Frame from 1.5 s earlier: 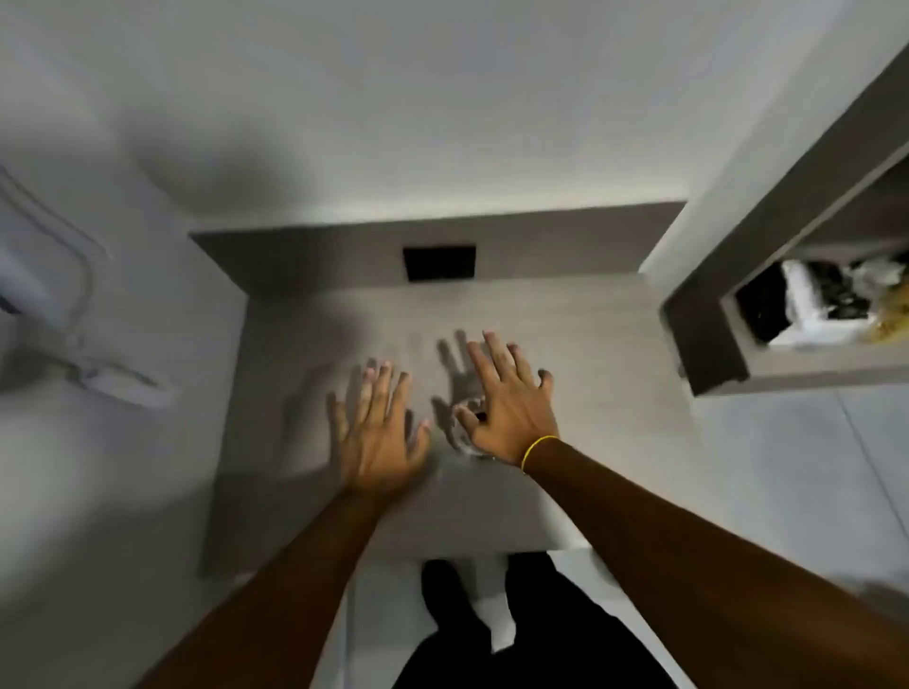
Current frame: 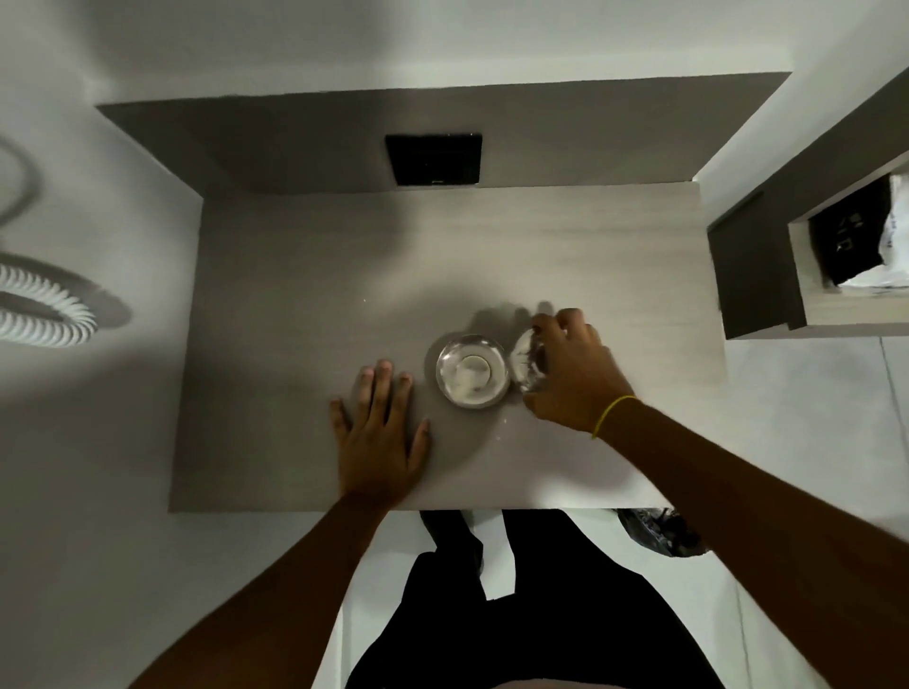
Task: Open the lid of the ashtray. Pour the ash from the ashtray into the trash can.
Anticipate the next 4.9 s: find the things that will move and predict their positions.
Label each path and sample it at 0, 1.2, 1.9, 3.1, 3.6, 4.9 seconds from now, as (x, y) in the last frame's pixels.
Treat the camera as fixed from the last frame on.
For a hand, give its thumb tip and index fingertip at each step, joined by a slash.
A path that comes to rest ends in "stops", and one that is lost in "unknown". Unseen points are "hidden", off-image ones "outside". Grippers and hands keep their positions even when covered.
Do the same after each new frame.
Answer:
ring-shaped metal ashtray lid: (537, 359) (581, 362) stops
round metal ashtray bowl: (472, 371) (462, 371) (781, 429) (702, 513) (694, 507) (702, 512)
left hand: (422, 420)/(399, 376) (421, 417)/(399, 373) (682, 422)/(703, 371) (630, 547)/(656, 519) (625, 535)/(654, 507) (631, 536)/(666, 507)
right hand: (523, 400)/(533, 328) (491, 379)/(484, 340) (793, 465)/(814, 417) (700, 518)/(711, 486) (694, 512)/(702, 481) (697, 509)/(728, 495)

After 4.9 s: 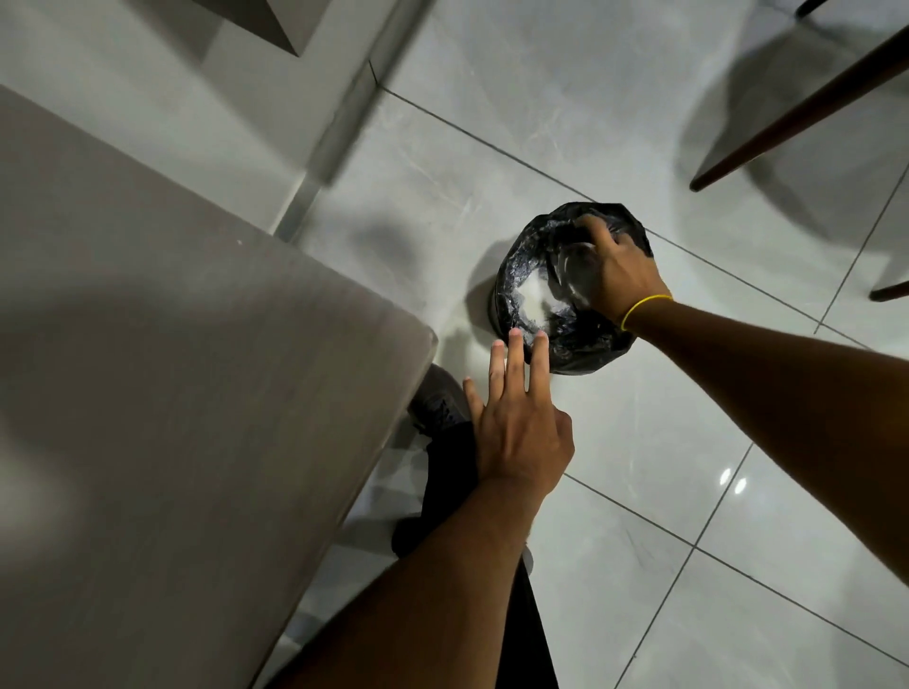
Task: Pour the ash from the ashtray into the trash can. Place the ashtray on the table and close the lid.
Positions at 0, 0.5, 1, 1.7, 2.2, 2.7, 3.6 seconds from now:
round metal ashtray bowl: (584, 271) (715, 175) hidden outside outside outside hidden
left hand: (549, 411)/(536, 334) (718, 252)/(678, 52) unknown
right hand: (578, 275)/(582, 219) (747, 205)/(782, 152) unknown

